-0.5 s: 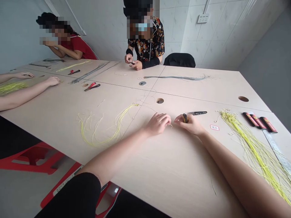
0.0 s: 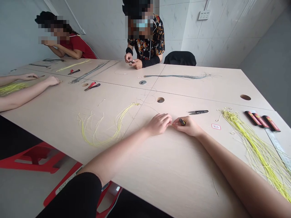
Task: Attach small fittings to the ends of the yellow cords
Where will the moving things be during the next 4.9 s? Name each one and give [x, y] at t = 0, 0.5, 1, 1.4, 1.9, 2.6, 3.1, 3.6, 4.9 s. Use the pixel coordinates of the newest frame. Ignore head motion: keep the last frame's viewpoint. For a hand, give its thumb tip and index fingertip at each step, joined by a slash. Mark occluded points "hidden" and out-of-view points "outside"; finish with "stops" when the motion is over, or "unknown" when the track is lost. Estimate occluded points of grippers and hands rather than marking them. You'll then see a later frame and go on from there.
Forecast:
black and yellow lighter: [182, 122] [183, 116] [181, 118] [182, 118] [182, 117] [180, 120] [179, 120] stops
thin yellow cord: [172, 124] [172, 119] [172, 122] [171, 122] [171, 121] [169, 117] [171, 120] stops
right hand: [175, 126]/[175, 128] [175, 119]/[176, 122] [173, 122]/[173, 124] [173, 121]/[173, 123] [173, 120]/[174, 123] [178, 117]/[180, 124] [177, 121]/[183, 126] [174, 121]/[181, 125] [174, 119]/[180, 125]

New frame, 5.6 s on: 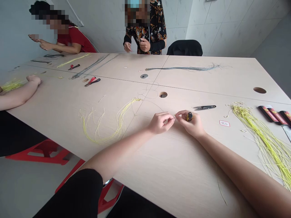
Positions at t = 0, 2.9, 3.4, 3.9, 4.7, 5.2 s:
black and yellow lighter: [189, 116] hidden hidden hidden [271, 90] hidden
thin yellow cord: hidden hidden hidden [142, 124] [142, 121] [145, 114]
left hand: [175, 119]/[171, 124] [168, 115]/[171, 112] [168, 116]/[172, 116] [137, 110]/[140, 113] [131, 116]/[134, 118] [152, 103]/[150, 105]

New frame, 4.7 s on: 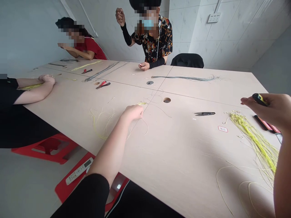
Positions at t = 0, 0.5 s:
thin yellow cord: [146, 123] [151, 115]
left hand: [137, 117]/[139, 119] [157, 106]/[155, 108]

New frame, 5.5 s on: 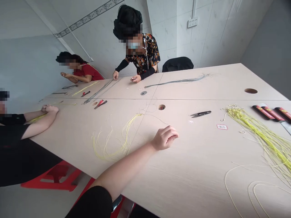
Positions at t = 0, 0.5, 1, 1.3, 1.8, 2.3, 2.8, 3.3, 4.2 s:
black and yellow lighter: hidden [212, 106] [185, 128] [184, 127] [185, 127] [186, 126] [185, 126] [186, 127] [188, 126]
thin yellow cord: [176, 137] [170, 126] [170, 124] [171, 125] [170, 124] [172, 126] [173, 126] [172, 126] [176, 127]
left hand: [177, 136]/[178, 138] [171, 124]/[169, 126] [170, 122]/[169, 124] [170, 122]/[170, 124] [168, 123]/[168, 125] [172, 125]/[171, 127] [173, 126]/[171, 129] [171, 126]/[170, 128] [172, 128]/[174, 129]

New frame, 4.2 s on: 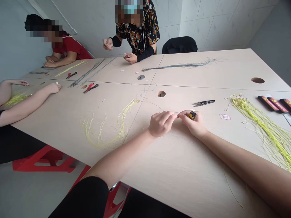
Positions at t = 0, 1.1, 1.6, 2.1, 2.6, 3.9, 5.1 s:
black and yellow lighter: [192, 115] [191, 117] [189, 118] [188, 119] [188, 114] [180, 117] [178, 116]
left hand: [174, 117]/[175, 118] [175, 117]/[172, 117] [179, 118]/[174, 122] [178, 119]/[173, 124] [175, 116]/[171, 120] [173, 116]/[167, 122] [175, 117]/[168, 124]
right hand: [179, 114]/[178, 119] [180, 116]/[179, 120] [178, 117]/[177, 121] [179, 118]/[177, 121] [178, 116]/[176, 119] [178, 117]/[184, 123] [177, 117]/[183, 123]

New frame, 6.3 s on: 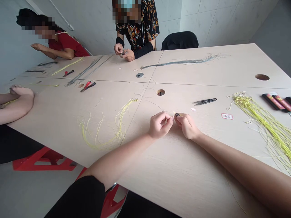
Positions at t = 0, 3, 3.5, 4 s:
black and yellow lighter: [179, 116] hidden [263, 87] [202, 109]
thin yellow cord: [173, 116] hidden [267, 157] hidden
left hand: [174, 117]/[167, 125] [169, 116]/[171, 119] [170, 119]/[172, 122] [130, 99]/[133, 99]

